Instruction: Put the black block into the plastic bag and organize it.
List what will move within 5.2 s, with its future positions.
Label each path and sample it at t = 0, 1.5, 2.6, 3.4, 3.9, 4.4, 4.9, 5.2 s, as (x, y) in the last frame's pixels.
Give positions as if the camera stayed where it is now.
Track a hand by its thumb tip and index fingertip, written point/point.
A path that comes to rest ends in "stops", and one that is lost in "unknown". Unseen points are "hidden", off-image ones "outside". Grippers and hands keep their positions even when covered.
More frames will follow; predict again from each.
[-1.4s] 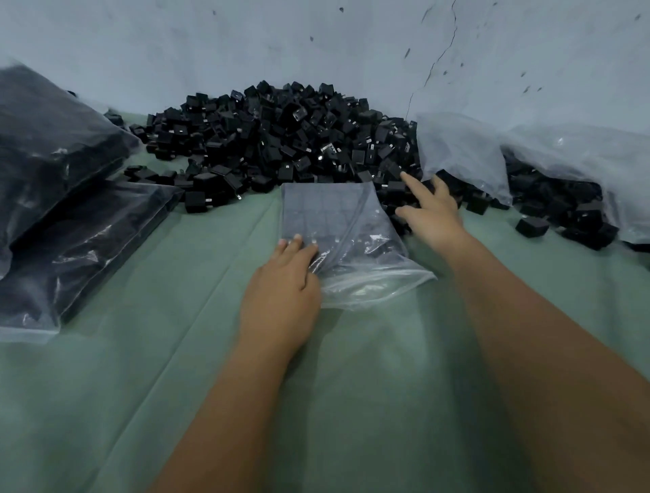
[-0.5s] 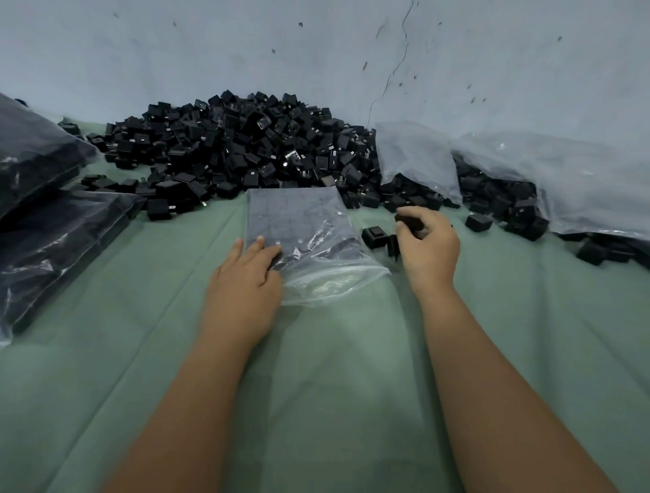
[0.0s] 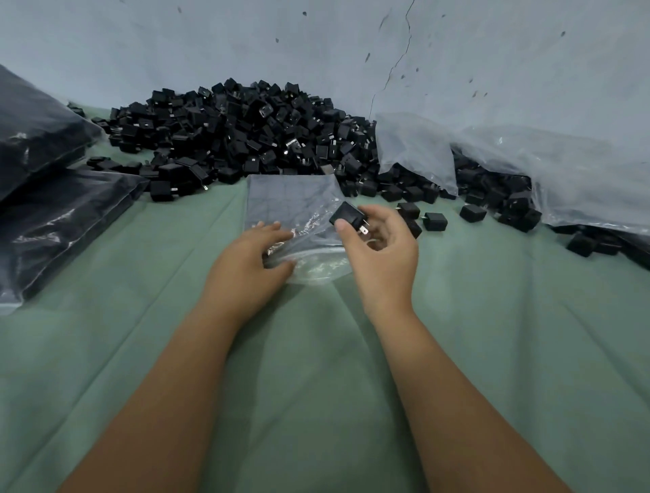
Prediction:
black plug block: (348, 218) (285, 254) (287, 258) (287, 258) (287, 258) hidden hidden hidden
black plug block: (412, 228) (412, 228) (391, 231) (314, 261) (309, 265) (303, 257) (300, 254) (308, 257)
left hand: (292, 262)/(290, 229) (282, 250)/(290, 232) (283, 230)/(292, 235) (281, 225)/(289, 229) (281, 225)/(290, 229) (281, 225)/(290, 231) (305, 249)/(309, 240) (307, 252)/(311, 241)
right hand: (339, 220)/(357, 205) (290, 271)/(282, 267) (374, 224)/(387, 205) (308, 246)/(319, 250) (310, 259)/(321, 247) (310, 261)/(304, 270) (321, 251)/(324, 262) (393, 227)/(384, 194)

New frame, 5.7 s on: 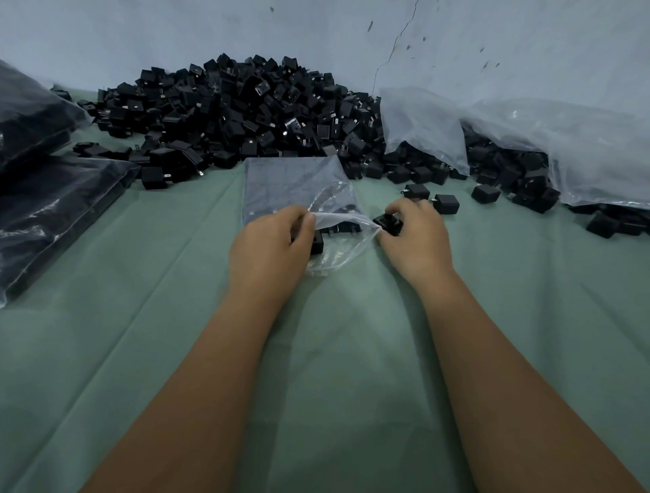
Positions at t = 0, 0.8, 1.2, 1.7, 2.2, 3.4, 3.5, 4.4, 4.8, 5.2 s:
black plug block: (388, 224) (337, 250) (332, 248) (331, 243) (331, 240) hidden hidden hidden hidden hidden
black plug block: (414, 211) (414, 211) (414, 211) (414, 211) (400, 213) (351, 253) (353, 255) (355, 258) (353, 254) (360, 254)
left hand: (306, 210)/(305, 219) (317, 242)/(319, 226) (306, 241)/(311, 232) (331, 244)/(339, 225) (340, 226)/(336, 236) (332, 246)/(353, 224) (334, 251)/(353, 228) (364, 259)/(356, 228) (355, 250)/(350, 235) (347, 250)/(353, 236)
right hand: (380, 226)/(386, 206) (342, 257)/(341, 244) (342, 248)/(336, 232) (345, 234)/(335, 231) (395, 221)/(401, 196) (366, 231)/(378, 248) (368, 233)/(379, 241) (367, 231)/(375, 237) (351, 252)/(354, 222) (358, 257)/(357, 239)

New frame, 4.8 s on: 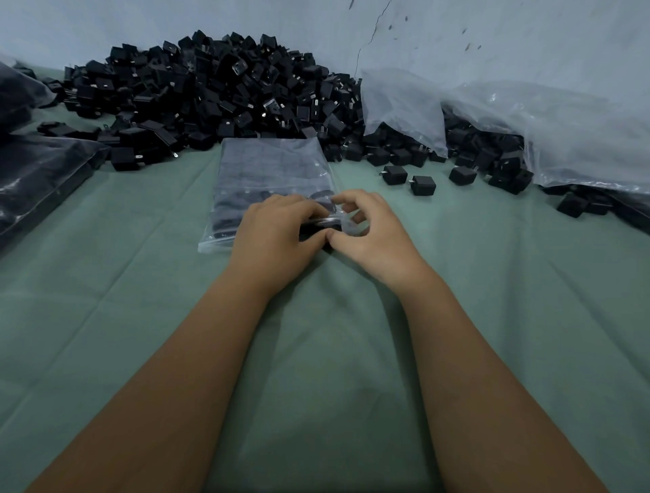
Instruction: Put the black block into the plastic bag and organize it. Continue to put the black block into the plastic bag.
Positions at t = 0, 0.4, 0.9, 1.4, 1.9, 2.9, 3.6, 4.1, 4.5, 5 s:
clear zip bag of black blocks: (272, 190) (273, 189) (271, 191) (272, 190) (273, 191) (271, 192) (285, 195) (287, 192) (284, 189) (278, 181)
black plug block: (422, 185) (422, 185) (422, 185) (422, 185) (422, 185) (422, 185) (422, 185) (391, 176) (380, 188) (314, 225)
left hand: (329, 229)/(325, 214) (320, 229)/(327, 216) (304, 227)/(321, 220) (299, 227)/(318, 211) (299, 224)/(317, 207) (309, 217)/(321, 207) (340, 230)/(350, 205) (332, 234)/(346, 216) (335, 230)/(348, 210) (275, 218)/(278, 212)
right hand: (326, 231)/(328, 201) (333, 236)/(331, 217) (320, 232)/(334, 218) (322, 220)/(337, 206) (335, 232)/(339, 211) (325, 224)/(344, 212) (393, 204)/(378, 191) (398, 185)/(396, 166) (369, 189)/(381, 174) (322, 229)/(328, 216)

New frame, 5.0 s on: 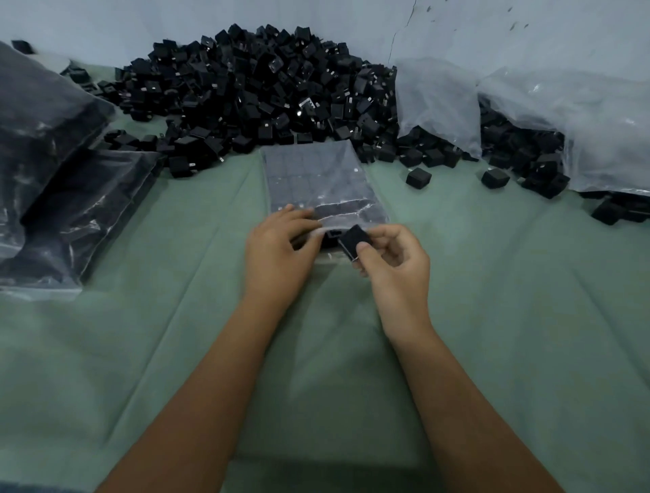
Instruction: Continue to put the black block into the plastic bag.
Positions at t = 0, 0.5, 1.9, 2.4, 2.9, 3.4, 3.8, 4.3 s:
clear zip bag of black blocks: (320, 198) (318, 195) (313, 193) (305, 186) (310, 191) (317, 196) stops
black plug block: (353, 242) (335, 228) hidden hidden hidden hidden hidden hidden
black plug block: (417, 178) (417, 178) (417, 178) (417, 178) (417, 178) (417, 178) (408, 197) (391, 210)
left hand: (318, 231)/(319, 225) (305, 212)/(300, 199) (308, 218)/(312, 190) (311, 217)/(313, 189) (300, 209)/(303, 185) (300, 215)/(310, 222) stops
right hand: (360, 245)/(366, 236) (336, 241)/(337, 225) (312, 232)/(306, 230) unknown

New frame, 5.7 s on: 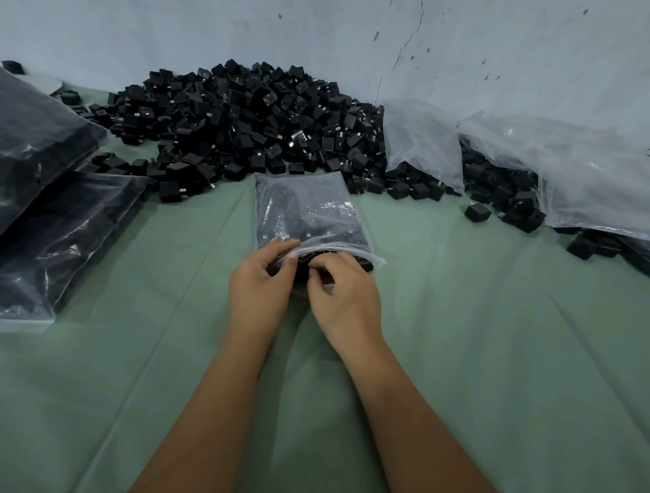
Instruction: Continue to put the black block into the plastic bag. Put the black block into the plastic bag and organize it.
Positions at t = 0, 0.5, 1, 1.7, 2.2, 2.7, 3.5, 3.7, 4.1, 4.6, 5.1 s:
clear zip bag of black blocks: (310, 226) (309, 225) (307, 223) (306, 219) (324, 222) (306, 232) (308, 235) (307, 234) (308, 233) (316, 232) (310, 225)
black plug block: (323, 270) (309, 262) hidden hidden hidden hidden hidden hidden hidden hidden hidden
black plug block: hidden hidden hidden hidden hidden hidden hidden hidden (396, 227) (418, 241) (349, 240)
left hand: (290, 255)/(297, 239) (289, 250)/(292, 225) (295, 247)/(298, 217) (291, 243)/(298, 221) (294, 227)/(311, 222) (342, 225)/(338, 203) (344, 226)/(340, 206) (343, 225)/(341, 206) (343, 226)/(342, 208) (282, 241)/(301, 236) (315, 268)/(312, 252)
right hand: (313, 270)/(307, 267) (315, 269)/(311, 261) (284, 249)/(292, 247) (289, 238)/(282, 229) (480, 216)/(483, 203) (510, 189)/(530, 184) (597, 246)/(626, 257) (490, 206)/(492, 203) (413, 201)/(413, 193) (410, 242)/(424, 221) (343, 240)/(353, 221)

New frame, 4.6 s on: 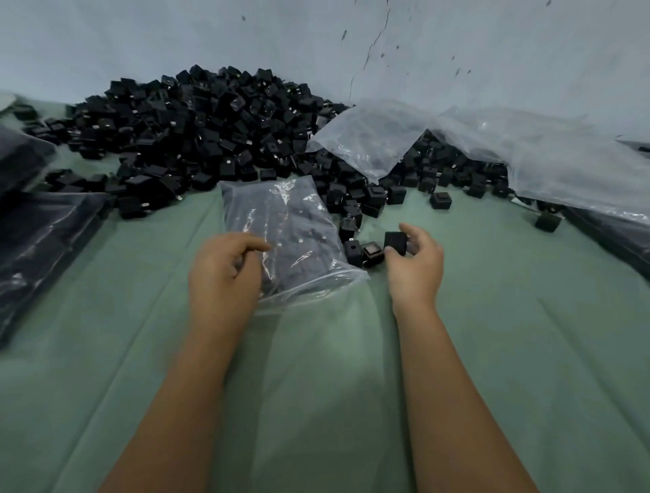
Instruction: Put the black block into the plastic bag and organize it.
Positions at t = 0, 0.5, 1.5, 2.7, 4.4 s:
clear zip bag of black blocks: (284, 242) (278, 235) (275, 233) stops
black plug block: (395, 243) (319, 249) (279, 270) (284, 269) hidden
left hand: (248, 254)/(269, 247) (285, 280)/(283, 263) (264, 253)/(273, 250) (264, 249)/(266, 238) (262, 251)/(272, 233)
right hand: (387, 245)/(400, 222) (312, 249)/(323, 228) (297, 275)/(291, 266) (292, 286)/(285, 269) (265, 222)/(288, 215)

